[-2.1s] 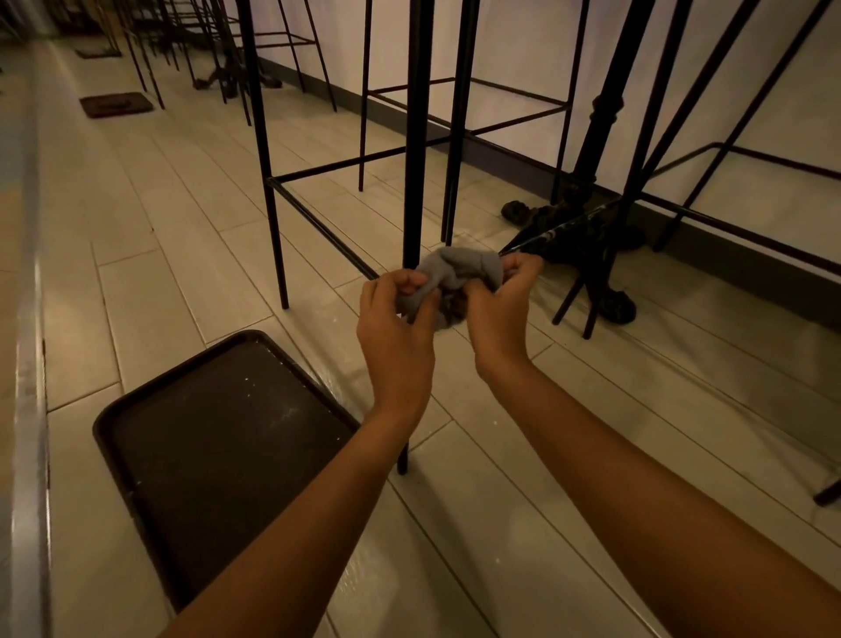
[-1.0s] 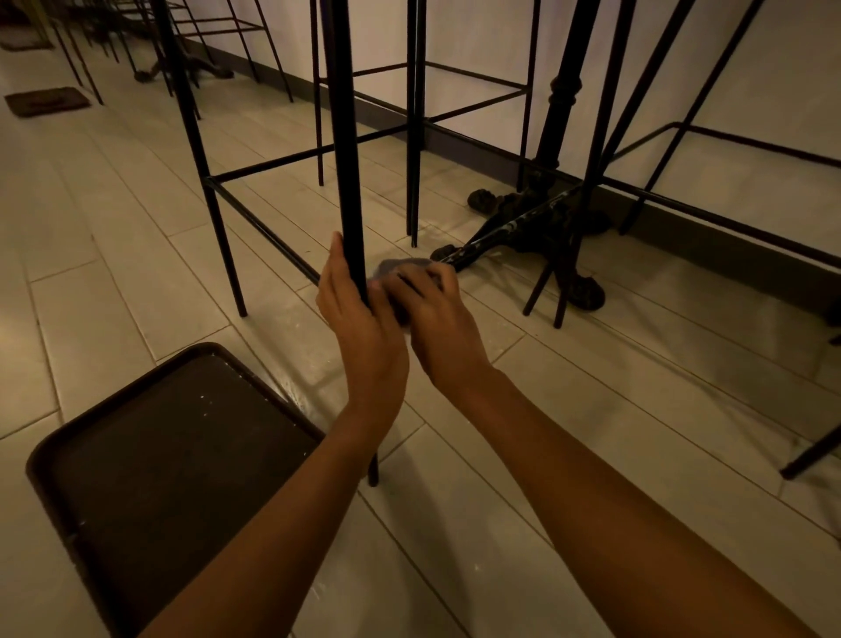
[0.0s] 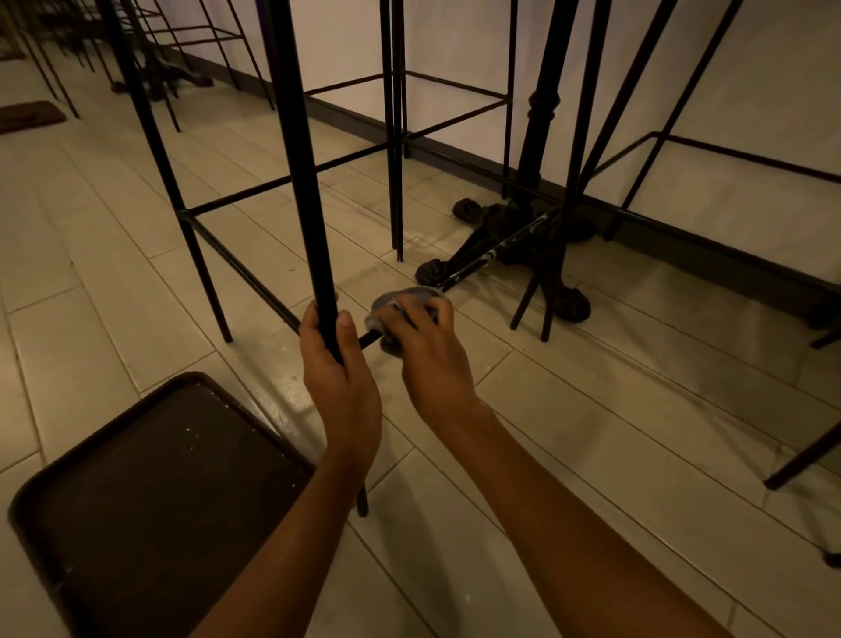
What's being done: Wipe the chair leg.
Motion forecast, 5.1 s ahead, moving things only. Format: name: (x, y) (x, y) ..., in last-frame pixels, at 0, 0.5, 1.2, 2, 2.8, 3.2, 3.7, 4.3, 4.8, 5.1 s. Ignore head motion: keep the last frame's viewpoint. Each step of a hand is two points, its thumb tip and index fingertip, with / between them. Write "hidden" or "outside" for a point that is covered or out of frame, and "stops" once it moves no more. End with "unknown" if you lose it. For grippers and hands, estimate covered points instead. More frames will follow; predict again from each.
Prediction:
gray rag: (401, 306) (416, 298) (435, 287) (447, 276) (458, 272) (472, 262) (480, 255) (486, 253) stops
left hand: (345, 318)/(330, 294) (340, 319)/(321, 297) (341, 321)/(320, 295) (421, 312)/(411, 264) (429, 303)/(422, 295) (432, 289)/(411, 305) (432, 290)/(411, 304) (435, 291)/(416, 305) (461, 281)/(455, 268) (458, 292)/(469, 265)
right hand: (405, 350)/(379, 311) (419, 336)/(396, 297) (437, 323)/(413, 291) (436, 310)/(424, 273) (450, 302)/(433, 270) (465, 284)/(453, 258) (469, 278)/(459, 255) (480, 286)/(470, 256) (484, 274)/(471, 250) (488, 279)/(470, 243)

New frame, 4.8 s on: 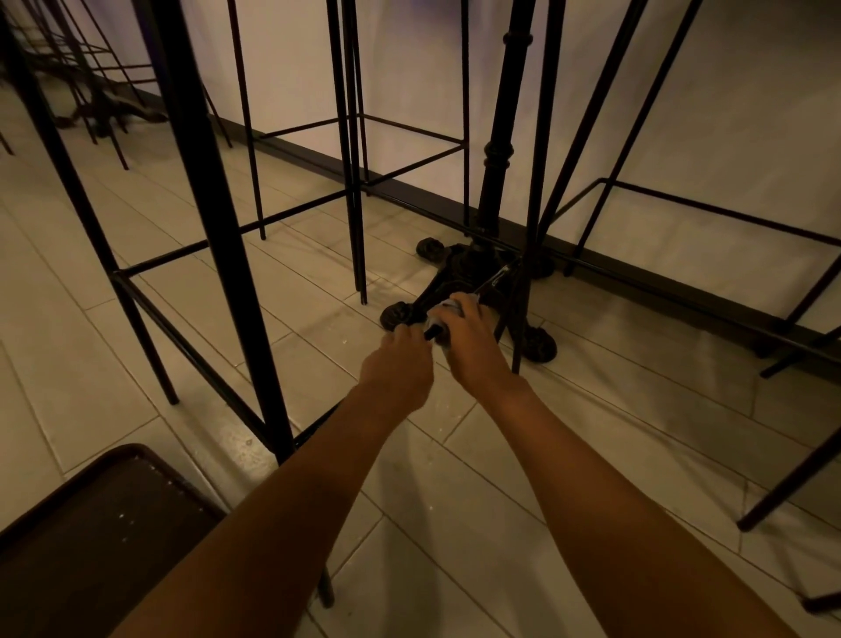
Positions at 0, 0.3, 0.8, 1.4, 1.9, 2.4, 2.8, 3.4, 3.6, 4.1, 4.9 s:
gray rag: (449, 313) (450, 314) (454, 308) (480, 289) (485, 282) (483, 285) (494, 274) (498, 272) (491, 274) (512, 256) (508, 265)
left hand: (424, 345)/(418, 328) (422, 354)/(432, 324) (428, 350)/(438, 311) (427, 347)/(436, 301) (430, 347)/(438, 302) (439, 330)/(432, 315) (450, 322)/(443, 315) (455, 321)/(458, 285) stops
right hand: (448, 334)/(433, 309) (453, 339)/(432, 302) (460, 333)/(441, 294) (477, 323)/(468, 279) (486, 315)/(481, 274) (481, 307)/(473, 274) (492, 297)/(487, 262) (493, 295)/(489, 264) (492, 305)/(486, 271) (504, 286)/(509, 249) (500, 283)/(516, 247)

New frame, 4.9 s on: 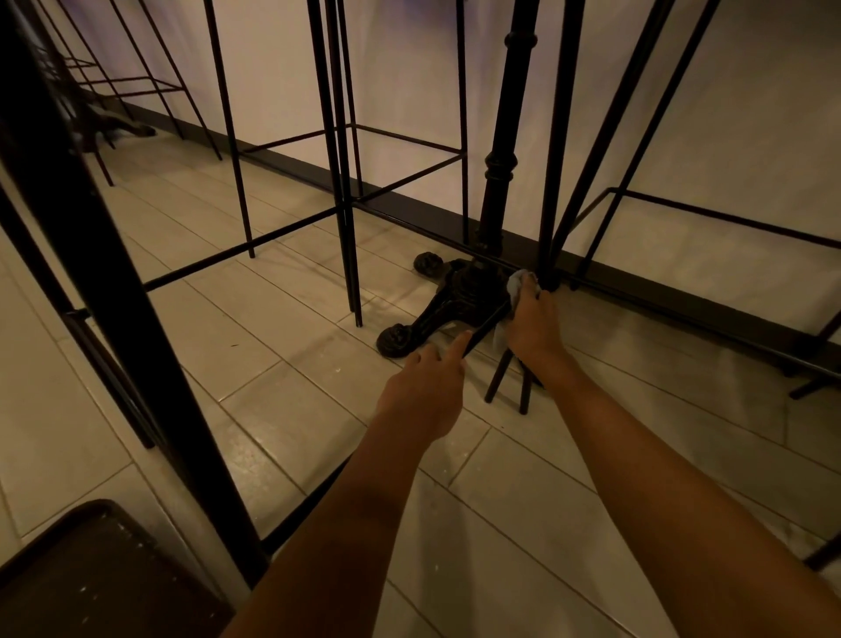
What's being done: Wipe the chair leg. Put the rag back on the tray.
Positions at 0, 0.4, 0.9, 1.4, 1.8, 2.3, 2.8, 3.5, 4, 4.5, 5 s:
gray rag: (518, 292) (515, 297) (518, 293) (505, 307) (492, 324) (474, 346) (450, 380) (433, 424) (438, 510) outside outside
left hand: (458, 366)/(463, 320) (458, 368)/(463, 320) (461, 362)/(465, 320) (449, 363)/(447, 355) (450, 363)/(444, 358) (453, 346)/(447, 352) (425, 341)/(417, 359) (409, 363)/(404, 374) (399, 416)/(401, 415) (334, 511)/(352, 521) (158, 637)/(184, 632)
right hand: (510, 313)/(526, 272) (503, 316)/(513, 283) (503, 315)/(521, 280) (499, 334)/(503, 286) (491, 338)/(487, 303) (476, 346)/(468, 324) (453, 392)/(436, 352) (446, 405)/(441, 380) (444, 479)/(433, 466) outside/(349, 621) outside

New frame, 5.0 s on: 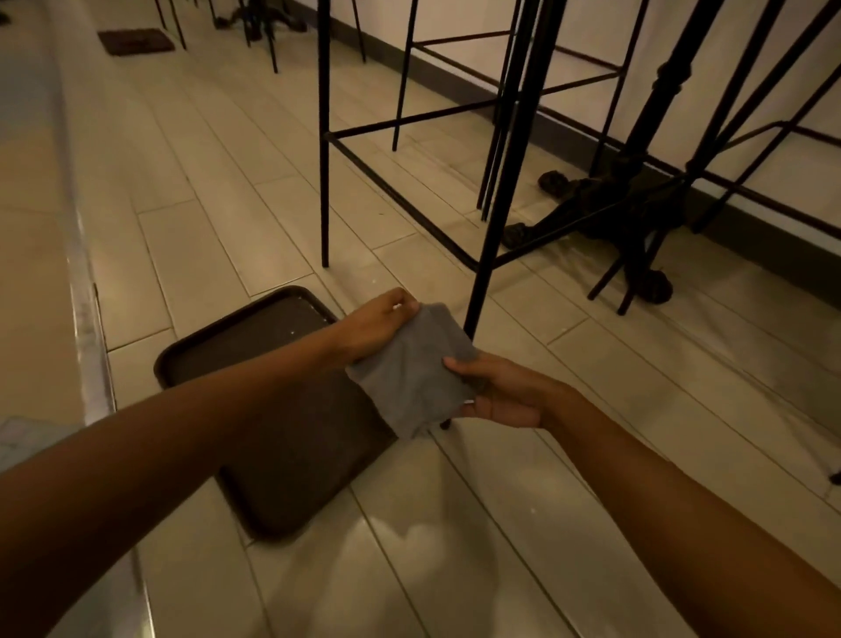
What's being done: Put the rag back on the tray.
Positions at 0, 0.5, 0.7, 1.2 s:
gray rag: (414, 371) (332, 390) (319, 399) (313, 410)
left hand: (419, 296)/(422, 309) (334, 361)/(330, 345) (304, 378)/(315, 360) (297, 384)/(308, 366)
right hand: (440, 361)/(423, 351) (349, 380)/(359, 372) (337, 400)/(346, 384) (331, 400)/(335, 395)

